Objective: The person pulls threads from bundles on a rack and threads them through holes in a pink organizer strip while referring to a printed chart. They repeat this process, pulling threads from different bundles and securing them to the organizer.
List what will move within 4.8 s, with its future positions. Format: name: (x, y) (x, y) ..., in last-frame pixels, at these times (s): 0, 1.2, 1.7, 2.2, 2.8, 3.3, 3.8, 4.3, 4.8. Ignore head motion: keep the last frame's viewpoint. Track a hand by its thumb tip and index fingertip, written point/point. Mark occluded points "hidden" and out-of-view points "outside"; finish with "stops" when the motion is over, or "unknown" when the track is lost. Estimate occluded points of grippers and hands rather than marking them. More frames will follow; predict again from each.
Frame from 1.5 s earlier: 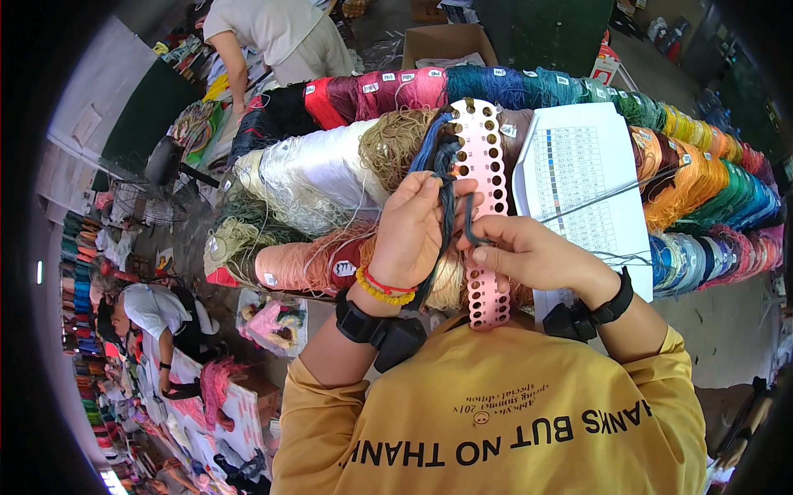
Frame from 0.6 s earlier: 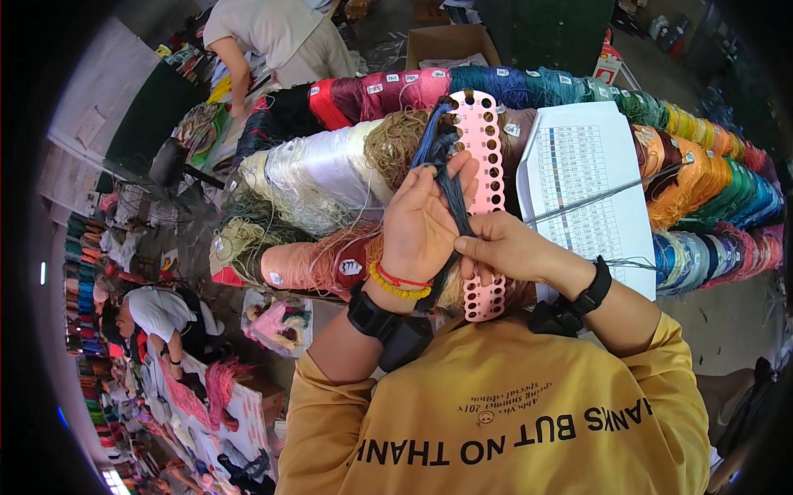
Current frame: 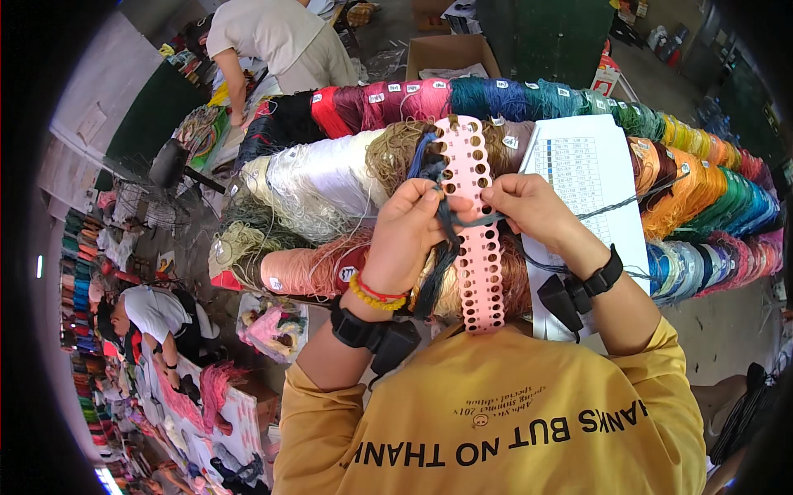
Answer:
pink perforated organizer strip: (472, 223) (476, 220) (487, 218) (479, 224) (480, 226) (482, 228) (474, 226) stops
printed paper color chart: (585, 217) (585, 217) (585, 217) (585, 217) (586, 226) (579, 228) (587, 221) (557, 218) (557, 218)
gray-blue thread bunch: (477, 222) (495, 253) (355, 219) (330, 243) stops
left hand: (434, 193)/(447, 191) (460, 229)/(478, 236) (226, 220)/(228, 243) (464, 236)/(466, 231) (461, 223)/(464, 223) (458, 207)/(453, 219) (379, 192)/(372, 187) (306, 114)/(306, 114) (328, 106)/(319, 110)
right hand: (485, 191)/(491, 212) (494, 184)/(496, 183) (497, 192)/(505, 206) (491, 195)/(499, 210) (630, 192)/(635, 185) (626, 193)/(629, 194) (640, 188)/(642, 198) (653, 177)/(655, 177) (396, 128)/(405, 117)

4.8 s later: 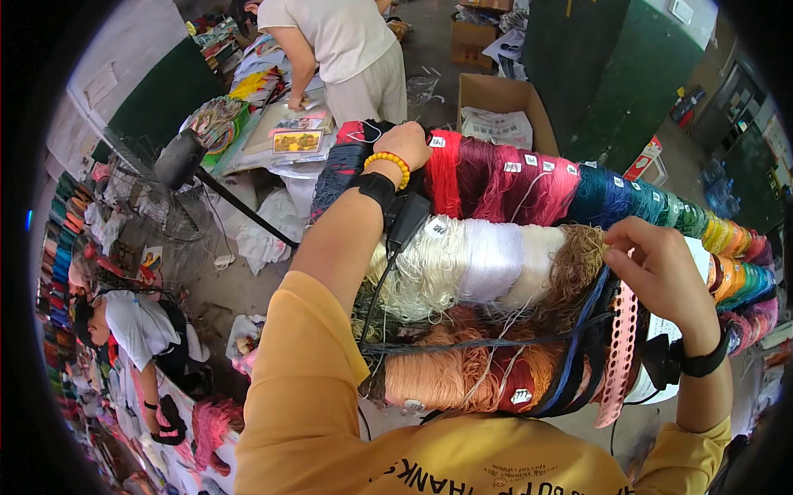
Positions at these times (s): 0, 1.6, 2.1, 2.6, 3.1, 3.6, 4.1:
black thread bunch: hidden (463, 125) (569, 96) (534, 111) (494, 130) (548, 102) (451, 140)
left hand: (427, 148)/(411, 148) (422, 173)/(419, 166) (429, 187)/(419, 173) (422, 167)/(414, 168) (490, 144)/(495, 149) (438, 131)/(444, 132) (431, 153)/(438, 132)
right hand: (614, 258)/(618, 246) (481, 77)/(475, 83) unknown

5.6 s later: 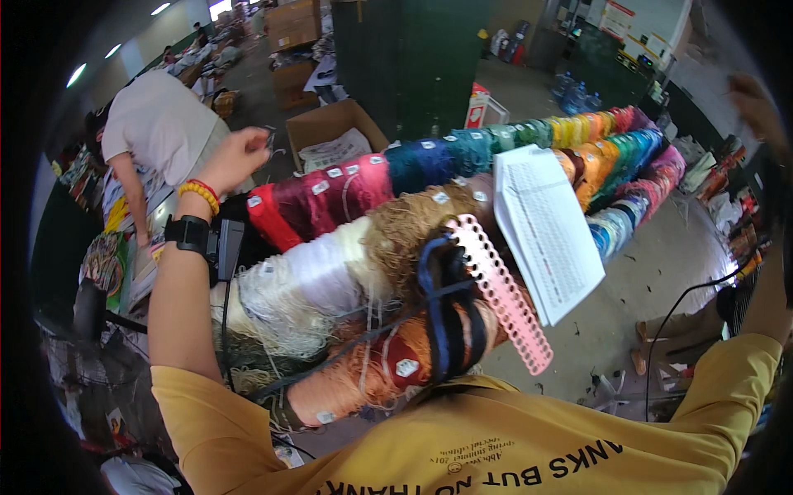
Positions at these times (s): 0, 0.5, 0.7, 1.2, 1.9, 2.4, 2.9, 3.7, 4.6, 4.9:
pink perforated organizer strip: (498, 292) (498, 292) (498, 292) (498, 292) (498, 292) (489, 300) (508, 299) (516, 303) (487, 274) (483, 274)
black thread bunch: hidden (596, 244) (601, 245) (662, 163) (590, 213) (543, 242) (558, 242) (540, 250) (472, 258) (467, 258)
left hand: (265, 154)/(266, 135) (592, 224)/(588, 206) (598, 218)/(593, 223) (570, 230)/(567, 235) (463, 310)/(461, 307) (464, 287)/(450, 287) (484, 279)/(475, 271) (479, 274)/(478, 271) (429, 313)/(430, 304) (437, 312)/(434, 299)
right hand: (735, 102)/(741, 118) (608, 208)/(604, 198) (611, 216)/(610, 209) (743, 115)/(739, 114) (609, 167)/(601, 170) (479, 269)/(473, 266) (491, 269)/(487, 259) (492, 246)/(481, 247) (481, 231)/(483, 244) (476, 230)/(479, 243)

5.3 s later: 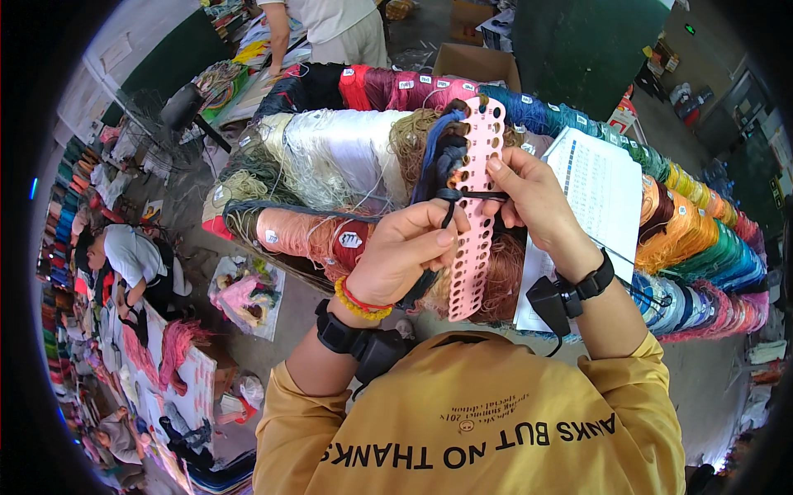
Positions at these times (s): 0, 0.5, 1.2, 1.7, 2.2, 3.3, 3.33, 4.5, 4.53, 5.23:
pink perforated organizer strip: (476, 210) (476, 209) (479, 211) (480, 217) (518, 221) (518, 216) (516, 218) (525, 225) (525, 225) (523, 233)
printed paper color chart: (587, 223) (587, 223) (587, 223) (587, 223) (587, 223) (575, 236) stops
black thread bunch: (477, 194) (480, 192) (490, 192) (486, 206) (340, 194) (419, 206) stops
left hand: (445, 230)/(455, 230) (431, 217)/(434, 213) (467, 227)/(478, 203) (423, 196)/(455, 194) (193, 215)/(196, 220) (489, 202)/(496, 202) (490, 203)/(497, 203) (492, 196)/(503, 200) (493, 198)/(503, 203) (498, 209)/(500, 218)
right hand: (492, 161)/(489, 175) (495, 162)/(495, 177) (498, 166)/(492, 175) (495, 180)/(494, 192) (533, 160)/(527, 174) (643, 215)/(641, 215) (642, 217)/(639, 218) (623, 229)/(616, 236) stops

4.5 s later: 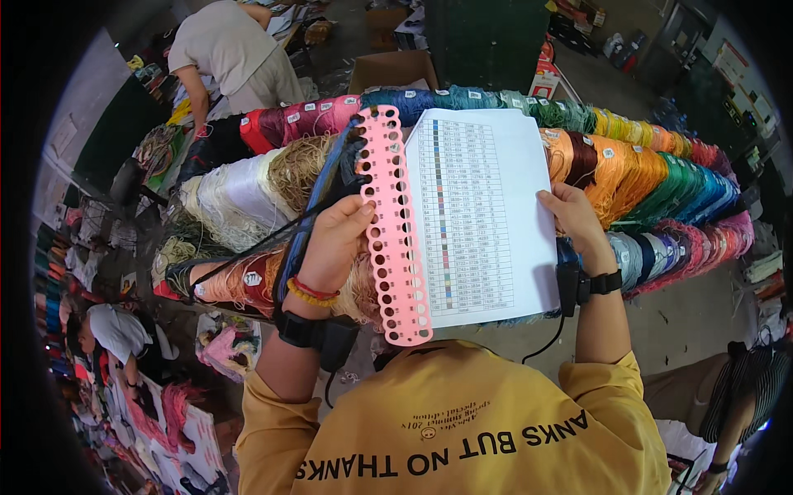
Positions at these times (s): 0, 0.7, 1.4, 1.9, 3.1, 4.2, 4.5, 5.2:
pink perforated organizer strip: (392, 225) (404, 232) (407, 209) (406, 227) stops
printed paper color chart: (483, 217) (480, 215) (489, 210) (497, 198) stops
left hand: (367, 205)/(381, 207) (384, 214)/(391, 221) (387, 206)/(392, 216) (348, 218)/(350, 216) (642, 216)/(639, 207) (652, 168)/(641, 157) (653, 168)/(644, 156) (702, 156)/(688, 122)
right hand: (540, 193)/(535, 202) (537, 192)/(533, 202) (545, 190)/(542, 197) (625, 197)/(619, 196) (755, 173)/(753, 173) (689, 141)/(687, 140) (692, 134)/(691, 134) (705, 159)/(701, 149)

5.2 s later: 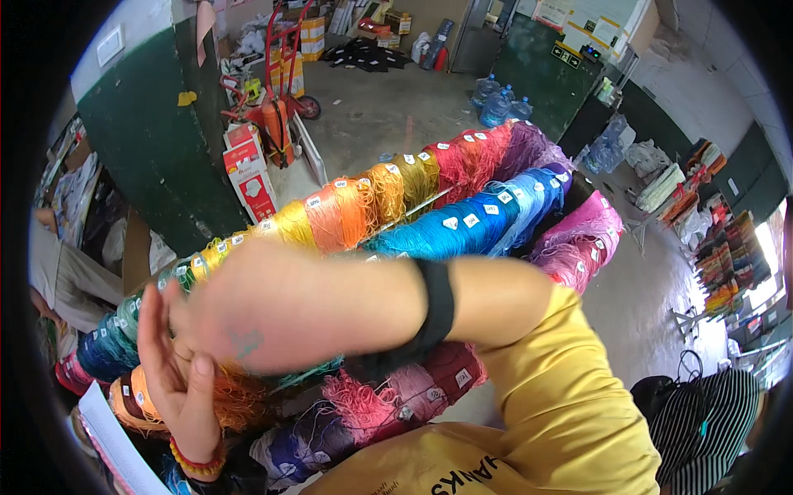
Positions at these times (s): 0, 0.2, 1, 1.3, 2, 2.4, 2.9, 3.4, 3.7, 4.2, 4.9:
thin purple thread: hidden hidden hidden hidden hidden (573, 163) (489, 222) (161, 430) hidden (127, 488) (132, 473)
left hand: (202, 354)/(159, 294) (209, 410)/(205, 382) (124, 391)/(137, 408) (138, 391)/(145, 414) (150, 391)/(150, 408) (134, 414)/(132, 394) unknown
right hand: (236, 335)/(224, 315) (214, 395)/(209, 376) (582, 185)/(583, 187) (569, 178)/(569, 179) (571, 174)/(573, 178) (597, 155)/(590, 161) outside unknown

